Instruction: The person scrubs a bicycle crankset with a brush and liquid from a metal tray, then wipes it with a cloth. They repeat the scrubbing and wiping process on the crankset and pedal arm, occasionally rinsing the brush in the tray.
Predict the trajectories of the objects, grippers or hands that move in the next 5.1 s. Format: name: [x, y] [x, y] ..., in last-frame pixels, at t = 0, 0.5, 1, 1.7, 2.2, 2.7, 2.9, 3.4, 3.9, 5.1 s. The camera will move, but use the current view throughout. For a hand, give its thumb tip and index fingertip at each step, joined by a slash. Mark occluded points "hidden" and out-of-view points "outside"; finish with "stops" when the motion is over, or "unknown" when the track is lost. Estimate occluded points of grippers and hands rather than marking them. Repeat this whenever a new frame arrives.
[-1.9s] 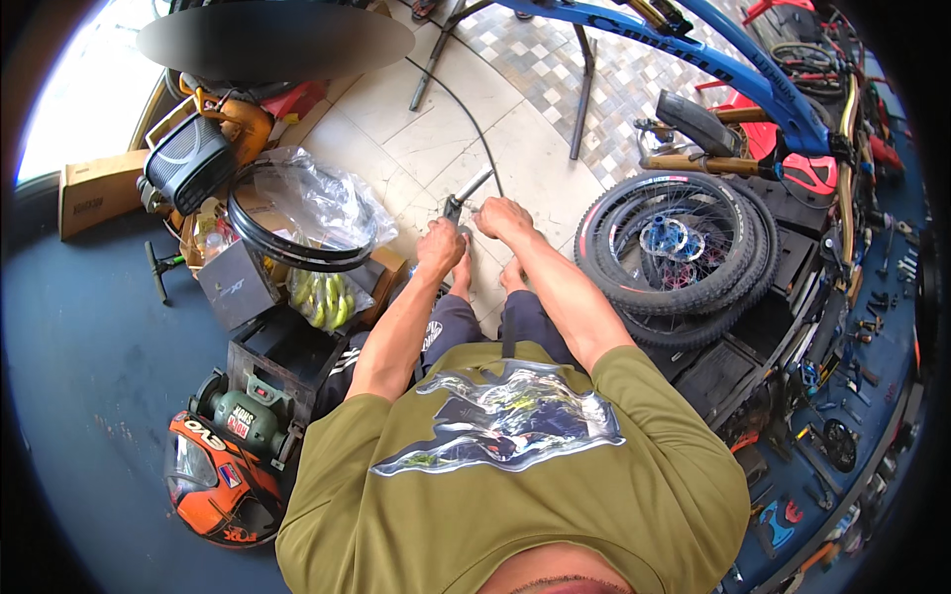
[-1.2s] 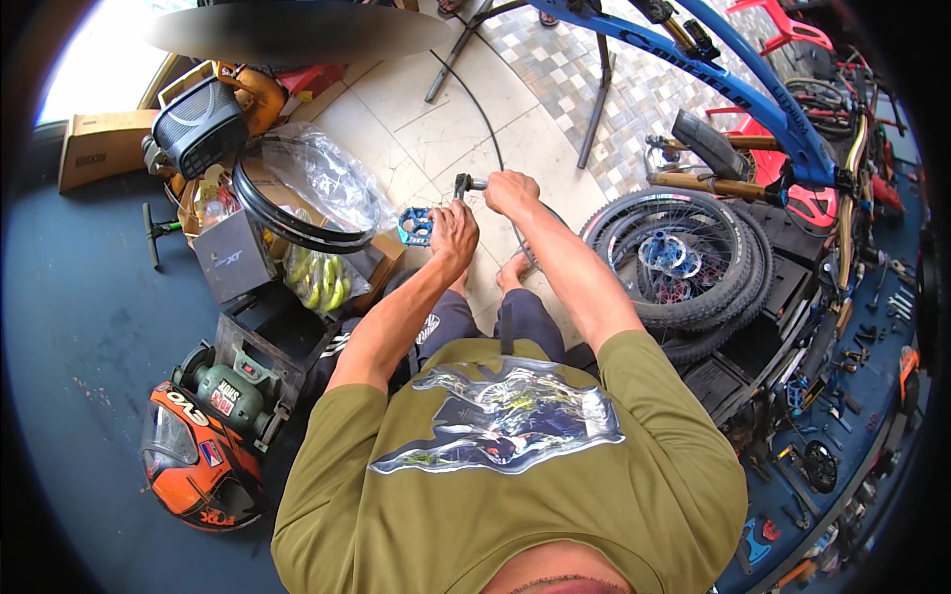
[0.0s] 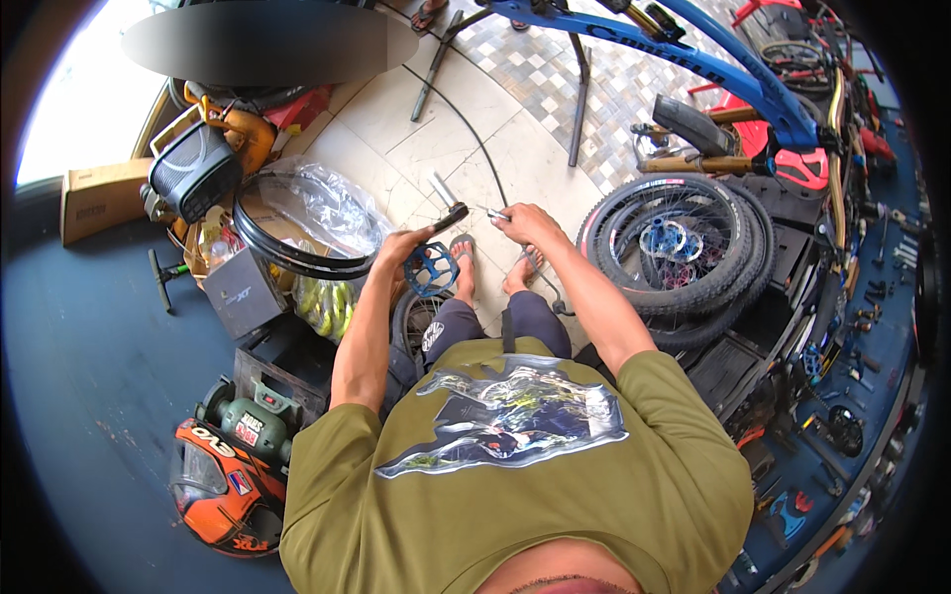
black crank arm with blue pedal and silver spindle: [444, 223] [441, 231] [454, 232] [460, 247] [447, 247] [456, 215] [449, 216] [454, 230] [468, 231] [428, 178]
metal air blow gun with black hose: [498, 215] [503, 214] [514, 213] [509, 195] [500, 204] [509, 199] [517, 199] [526, 213] [527, 195] [507, 155]
left hand: [429, 227]/[427, 238] [417, 250]/[416, 243] [427, 251]/[425, 241] [442, 260]/[436, 250] [439, 265]/[428, 249] [446, 240]/[443, 225] [441, 238]/[435, 226] [438, 240]/[431, 238] [439, 241]/[441, 242] [419, 212]/[438, 213]
right hand: [494, 222]/[501, 219] [502, 218]/[508, 220] [513, 217]/[524, 218] [508, 200]/[520, 204] [498, 211]/[511, 209] [513, 206]/[517, 205] [518, 204]/[531, 206] [524, 217]/[528, 221] [526, 198]/[534, 202] [505, 170]/[520, 166]

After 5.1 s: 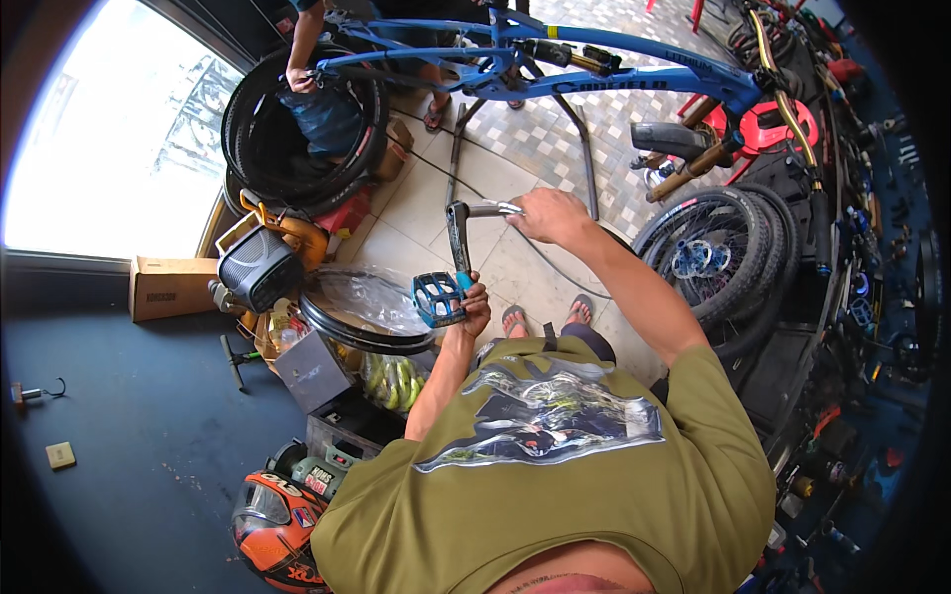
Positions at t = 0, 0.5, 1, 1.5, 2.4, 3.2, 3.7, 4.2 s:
black crank arm with blue pedal and silver spindle: [459, 247] [464, 249] [479, 245] [478, 249] [474, 243] [489, 244] [525, 247] [611, 275]
metal air blow gun with black hose: [511, 209] [535, 222] [515, 219] [500, 222] [498, 237] [509, 218] [616, 258] [712, 396]
left hand: [458, 276]/[472, 274] [452, 284]/[475, 278] [468, 274]/[488, 275] [463, 277]/[483, 278] [462, 273]/[481, 272] [461, 261]/[493, 275] [496, 255]/[506, 283] [609, 293]/[592, 299]
right hand: [511, 220]/[525, 217] [536, 230]/[546, 227] [516, 230]/[525, 228] [500, 227]/[510, 225] [497, 250]/[513, 243] [517, 234]/[521, 237] [611, 270]/[618, 255] [711, 391]/[710, 395]

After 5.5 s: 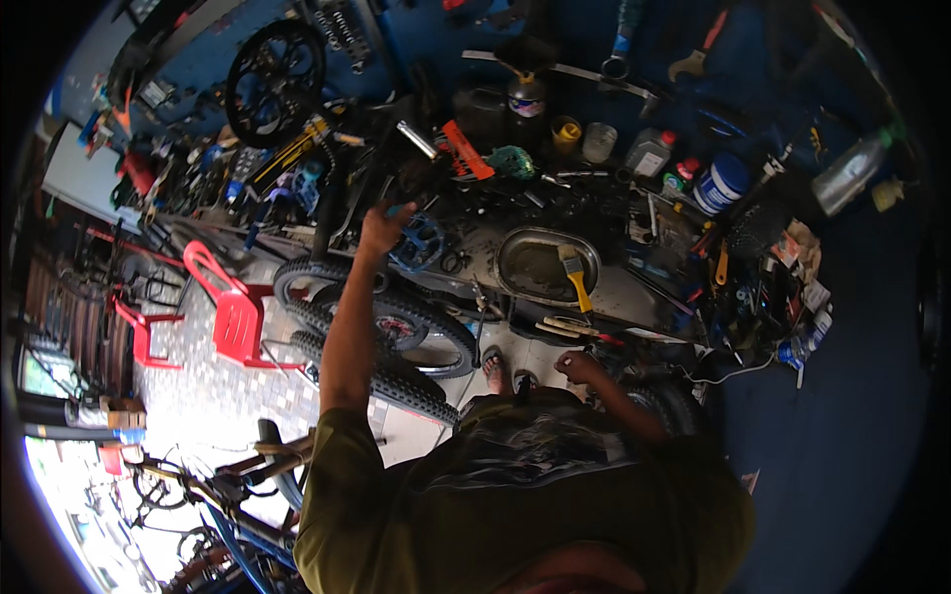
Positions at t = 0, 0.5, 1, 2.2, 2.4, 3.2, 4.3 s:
black crank arm with blue pedal and silver spindle: [415, 193] [408, 178] [404, 171] [404, 171] [404, 171] hidden hidden
metal air blow gun with black hose: [565, 361] [582, 375] [588, 345] hidden hidden hidden hidden
small blue hex key set: hidden hidden hidden [425, 392] [392, 551] outside outside
left hand: [413, 205]/[393, 206] [412, 189]/[393, 180] [439, 253]/[426, 242] [454, 497]/[441, 492] [434, 563]/[424, 560] outside outside
right hand: [551, 365]/[558, 365] [567, 380]/[573, 381] [582, 354]/[587, 352] [435, 409]/[413, 381] [404, 549]/[379, 556] outside outside

